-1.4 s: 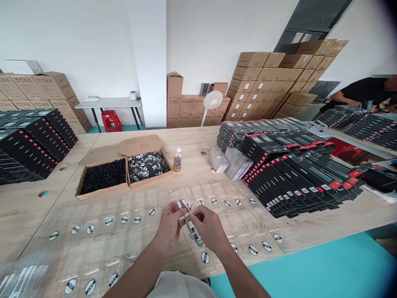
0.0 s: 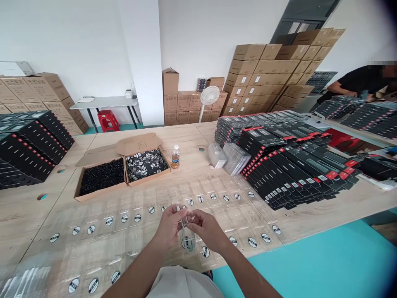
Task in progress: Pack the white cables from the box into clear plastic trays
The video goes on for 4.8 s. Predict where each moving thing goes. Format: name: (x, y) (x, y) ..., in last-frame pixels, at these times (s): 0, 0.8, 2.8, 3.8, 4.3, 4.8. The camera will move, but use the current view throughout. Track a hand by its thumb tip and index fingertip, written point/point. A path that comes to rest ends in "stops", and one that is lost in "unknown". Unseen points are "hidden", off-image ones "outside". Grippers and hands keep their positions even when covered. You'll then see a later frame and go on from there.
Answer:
coiled white cable: (187, 232) (186, 217) hidden (165, 247) stops
clear plastic tray: (187, 232) (186, 220) hidden (165, 248) stops
coiled white cable: hidden hidden hidden outside outside (274, 252)
left hand: (188, 208)/(184, 210) (187, 213)/(183, 199) outside outside outside (257, 244)/(247, 265)

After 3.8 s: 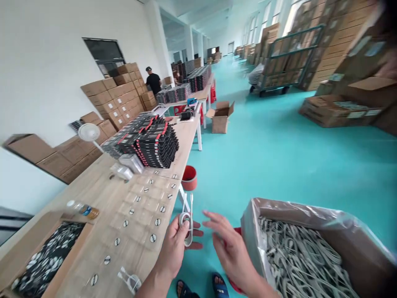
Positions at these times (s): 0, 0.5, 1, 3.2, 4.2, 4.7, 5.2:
coiled white cable: (186, 223) (135, 215) (137, 196) (146, 200) (136, 199) (131, 206) (126, 209)
clear plastic tray: (148, 234) (148, 234) (148, 234) (148, 234) (131, 206) (129, 209) (130, 210)
left hand: (189, 219)/(194, 216) (131, 221)/(140, 218) (127, 202)/(131, 217) (147, 231)/(143, 237) (118, 202)/(121, 202) (114, 207)/(112, 206) (114, 205)/(116, 209)
right hand: (207, 232)/(196, 222) (136, 204)/(136, 212) (136, 184)/(136, 191) (141, 197)/(143, 203) (127, 197)/(134, 201) (123, 207)/(128, 206) (117, 210)/(125, 210)

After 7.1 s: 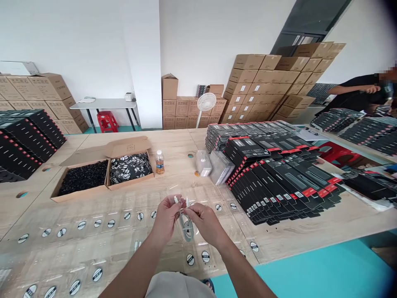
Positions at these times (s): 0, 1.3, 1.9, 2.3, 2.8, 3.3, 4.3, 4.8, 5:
coiled white cable: (185, 223) (182, 219) (186, 234) (184, 222) (181, 225) (130, 257) stops
clear plastic tray: (185, 223) (183, 220) (186, 233) (184, 224) (181, 227) (130, 258) stops
left hand: (185, 203)/(182, 197) (177, 197)/(175, 201) (187, 209)/(184, 214) (182, 205)/(182, 200) (186, 218)/(176, 197) (129, 262)/(122, 252) (133, 294)/(133, 284) outside outside
right hand: (186, 209)/(187, 220) (192, 223)/(187, 217) (184, 225)/(182, 217) (187, 220)/(187, 219) (188, 222)/(188, 215) (161, 257)/(161, 243) outside unknown

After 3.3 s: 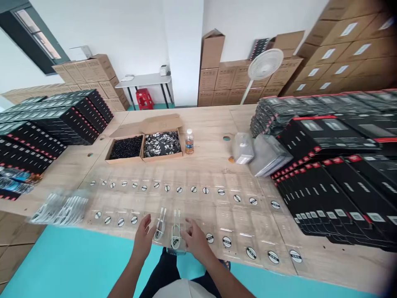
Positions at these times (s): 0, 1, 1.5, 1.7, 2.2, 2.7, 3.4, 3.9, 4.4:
coiled white cable: hidden hidden hidden hidden hidden hidden outside (305, 242) (247, 216)
left hand: (156, 222)/(151, 213) (157, 247)/(158, 240) outside outside outside outside outside (283, 232)/(281, 249) (243, 207)/(236, 220)
right hand: (183, 229)/(184, 217) (180, 291)/(184, 276) unknown

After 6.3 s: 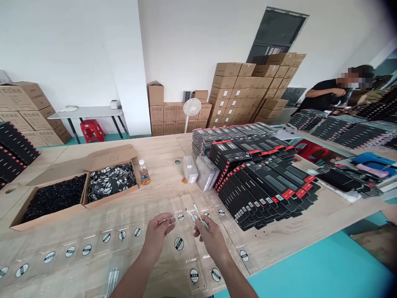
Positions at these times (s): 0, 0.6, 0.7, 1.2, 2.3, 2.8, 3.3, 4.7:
coiled white cable: (200, 222) (180, 228) (182, 228) (173, 222) (170, 227) (169, 218) (168, 223) (167, 231)
clear plastic tray: (177, 233) (172, 233) (174, 232) (176, 230) (172, 229) (171, 221) (170, 224) (169, 231)
left hand: (172, 216)/(173, 214) (171, 212)/(173, 211) (171, 214)/(169, 203) (171, 219)/(169, 213) (169, 215)/(166, 216) (165, 211)/(164, 208) (163, 212)/(163, 206) (162, 206)/(163, 208)
right hand: (195, 217)/(195, 225) (177, 221)/(178, 228) (179, 219)/(180, 225) (176, 223)/(177, 231) (175, 229)/(175, 232) (172, 218)/(173, 219) (177, 215)/(175, 223) (174, 228)/(172, 220)

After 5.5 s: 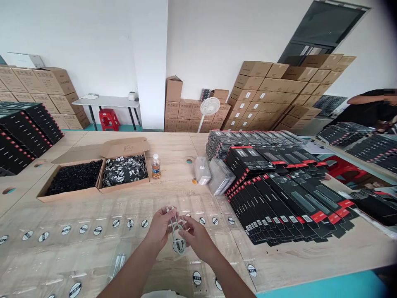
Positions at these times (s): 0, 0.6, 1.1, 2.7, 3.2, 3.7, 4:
coiled white cable: (177, 233) (182, 228) (183, 243) (103, 279) hidden hidden hidden
clear plastic tray: (177, 233) (182, 230) (183, 244) (102, 281) hidden hidden hidden
left hand: (177, 207)/(174, 208) (183, 228)/(174, 198) (185, 231)/(185, 217) outside outside outside unknown
right hand: (179, 228)/(177, 217) (183, 238)/(178, 212) (190, 217)/(186, 207) outside unknown

